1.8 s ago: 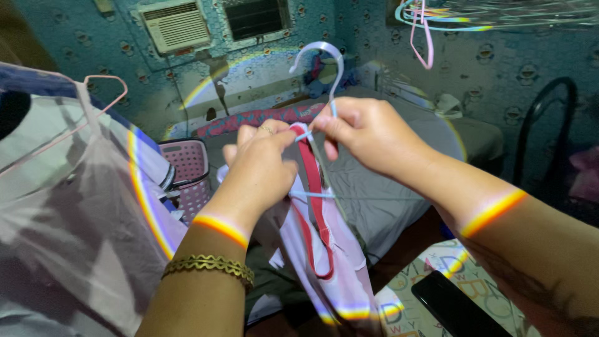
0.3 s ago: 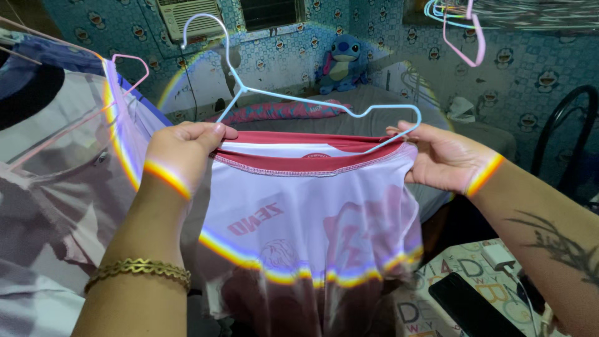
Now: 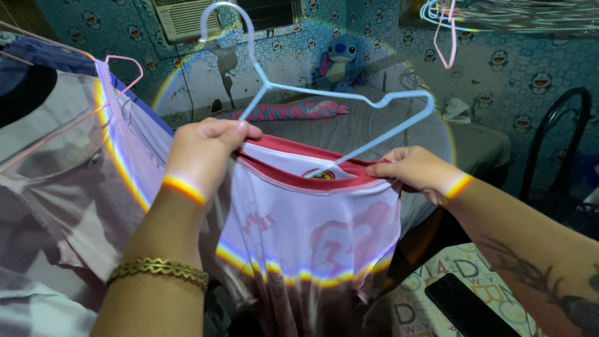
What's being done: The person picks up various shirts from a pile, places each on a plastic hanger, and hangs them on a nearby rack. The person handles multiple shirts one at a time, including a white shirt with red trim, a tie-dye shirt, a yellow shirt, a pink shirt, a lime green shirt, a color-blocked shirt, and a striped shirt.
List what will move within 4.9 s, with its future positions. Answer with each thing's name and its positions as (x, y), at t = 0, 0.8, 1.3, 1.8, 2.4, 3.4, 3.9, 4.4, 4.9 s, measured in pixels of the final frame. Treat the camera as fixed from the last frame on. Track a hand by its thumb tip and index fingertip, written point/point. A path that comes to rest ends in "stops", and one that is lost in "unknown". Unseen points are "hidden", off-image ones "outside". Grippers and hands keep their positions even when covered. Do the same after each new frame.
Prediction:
white shirt with red trim: (309, 248) (310, 249) (316, 252) (331, 251) (346, 254) (323, 258) (297, 254) (302, 249) (299, 191)
light blue plastic hanger: (276, 87) (260, 123) (290, 119) (326, 107) (287, 73) (291, 32) (267, 24) (243, 12) outside
left hand: (244, 126)/(256, 133) (234, 161)/(245, 166) (254, 155)/(259, 156) (284, 138)/(284, 134) (250, 119)/(252, 105) (221, 111)/(227, 101) (190, 86)/(194, 82) (193, 78)/(188, 63) (222, 103)/(190, 87)
right hand: (373, 171)/(376, 174) (414, 105)/(403, 116) (412, 130)/(409, 133) (404, 112)/(410, 127) (406, 113)/(400, 121) (432, 85)/(423, 89) (429, 112)/(420, 110) (383, 92)/(377, 108) (320, 29)/(328, 52)

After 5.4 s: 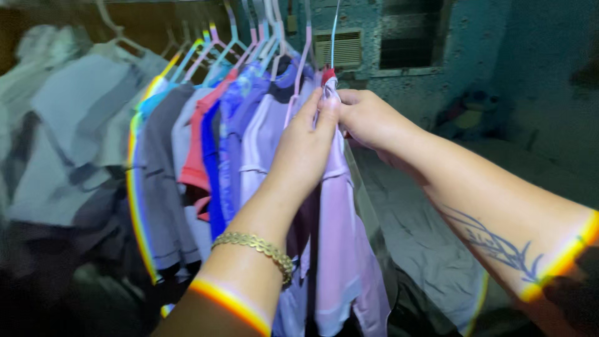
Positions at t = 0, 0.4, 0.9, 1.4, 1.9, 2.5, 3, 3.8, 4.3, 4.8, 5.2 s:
white shirt with red trim: (342, 225) (304, 239) (255, 160) hidden hidden hidden hidden hidden hidden hidden hidden
light blue plastic hanger: (332, 54) (312, 56) (274, 55) hidden hidden hidden hidden hidden hidden hidden hidden
left hand: (331, 104)/(320, 91) (311, 115)/(311, 89) (470, 171)/(476, 147) outside outside unknown
right hand: (327, 106)/(319, 112) (304, 120)/(300, 124) (506, 168)/(489, 173) outside unknown

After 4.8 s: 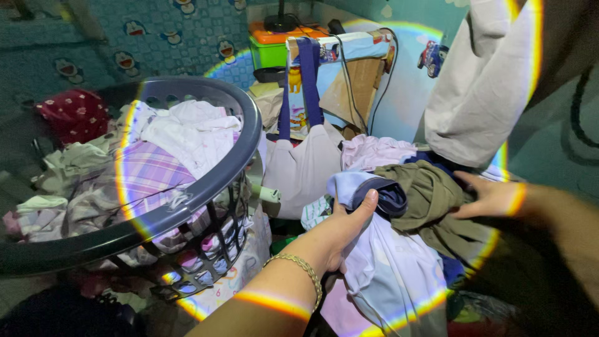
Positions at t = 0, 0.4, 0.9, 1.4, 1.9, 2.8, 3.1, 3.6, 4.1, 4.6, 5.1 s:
bundle of olive, white and navy clothes: (412, 225) (400, 236) (400, 230) (389, 240) (400, 229) (399, 249) (391, 208) (312, 136) (199, 189) (170, 154) (170, 154)
orange and white tie-dye shirt: hidden hidden hidden hidden hidden hidden hidden hidden (349, 271) (349, 271) (399, 251)
left hand: (377, 194)/(340, 192) (371, 208)/(376, 222) (365, 197)/(377, 216) (346, 200)/(365, 221) (360, 214)/(375, 235) (374, 219)/(368, 215) (365, 161)/(376, 166) (221, 43)/(278, 55) (106, 174)/(79, 164) (209, 94)/(210, 57) (370, 221)/(362, 208)
right hand: (450, 218)/(455, 171) (393, 220)/(385, 198) (444, 193)/(465, 192) (415, 244)/(416, 223) (418, 192)/(417, 169) (390, 214)/(395, 196) (387, 152)/(393, 146) (262, 38)/(261, 19) (142, 167)/(153, 124) (308, 78)/(298, 70) (392, 243)/(398, 194)

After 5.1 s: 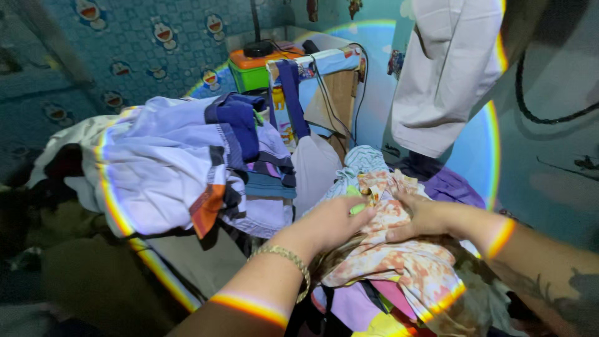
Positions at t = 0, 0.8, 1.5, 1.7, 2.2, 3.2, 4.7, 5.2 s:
orange and white tie-dye shirt: (398, 243) (409, 248) (432, 231) (433, 232) (419, 223) (317, 38) (138, 178) (138, 178)
bundle of yellow, pink and green clothes: (384, 304) (392, 308) (420, 306) (423, 309) (410, 312) (298, 180) (266, 142) (266, 142)
left hand: (369, 215)/(363, 205) (358, 225)/(351, 223) (408, 236)/(366, 212) (421, 245)/(385, 218) (418, 268)/(377, 222) (271, 25)/outside (217, 95)/(217, 46) (395, 258)/(401, 228)
right hand: (394, 240)/(399, 194) (409, 219)/(409, 215) (450, 230)/(445, 238) (428, 226)/(411, 239) (419, 231)/(405, 221) outside (414, 210)/(408, 201) (449, 303)/(440, 295)

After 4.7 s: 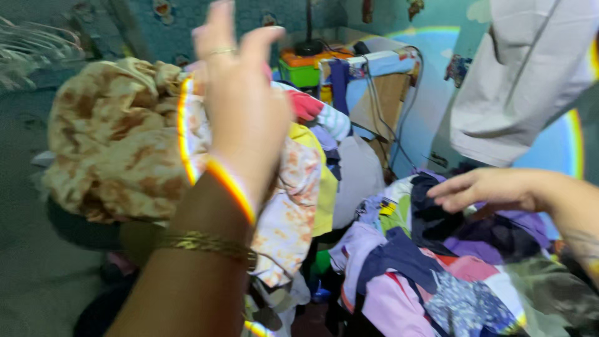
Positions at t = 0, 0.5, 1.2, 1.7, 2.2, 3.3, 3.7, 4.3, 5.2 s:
orange and white tie-dye shirt: (159, 154) (159, 154) (159, 154) (159, 154) (72, 203) outside outside (6, 111) outside
bundle of yellow, pink and green clothes: (307, 145) (307, 145) (307, 145) (307, 145) (307, 145) (187, 118) (159, 117) (199, 108) (171, 113)
blue floral garment: (468, 304) (469, 314) (469, 283) hidden hidden hidden hidden hidden hidden
left hand: (267, 94)/(272, 50) (421, 251)/(426, 222) (377, 211)/(379, 177) (159, 155)/(158, 122) (0, 182)/(55, 168) unknown
right hand: (441, 206)/(434, 198) (471, 299)/(462, 291) (464, 196)/(443, 172) (207, 135)/(212, 116) outside (120, 162)/(112, 140) (114, 141)/(122, 130) (120, 5)/outside (114, 122)/(108, 99)

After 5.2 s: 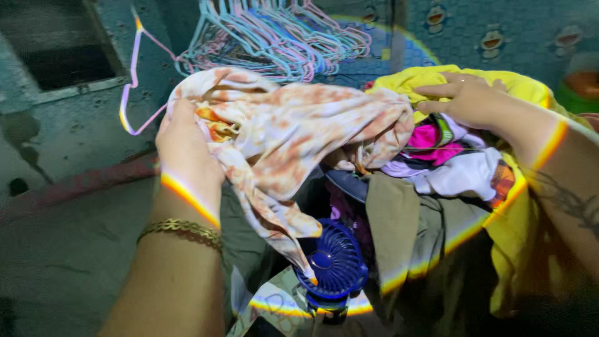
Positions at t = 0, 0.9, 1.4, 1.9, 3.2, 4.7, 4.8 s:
orange and white tie-dye shirt: (285, 136) (126, 258) (7, 282) (27, 283) (72, 283) (93, 287) (91, 287)
bundle of yellow, pink and green clothes: (491, 117) (330, 136) stops
pink plastic hanger: (145, 80) (145, 80) (145, 80) (145, 80) (145, 80) (24, 52) (31, 75)
left hand: (190, 100)/(201, 83) outside/(33, 172) outside outside outside (18, 205)/(35, 197) outside/(18, 196)
right hand: (421, 109)/(418, 90) (12, 206)/(42, 186) outside outside (134, 205)/(138, 201) (77, 83)/(85, 62) (98, 112)/(102, 85)

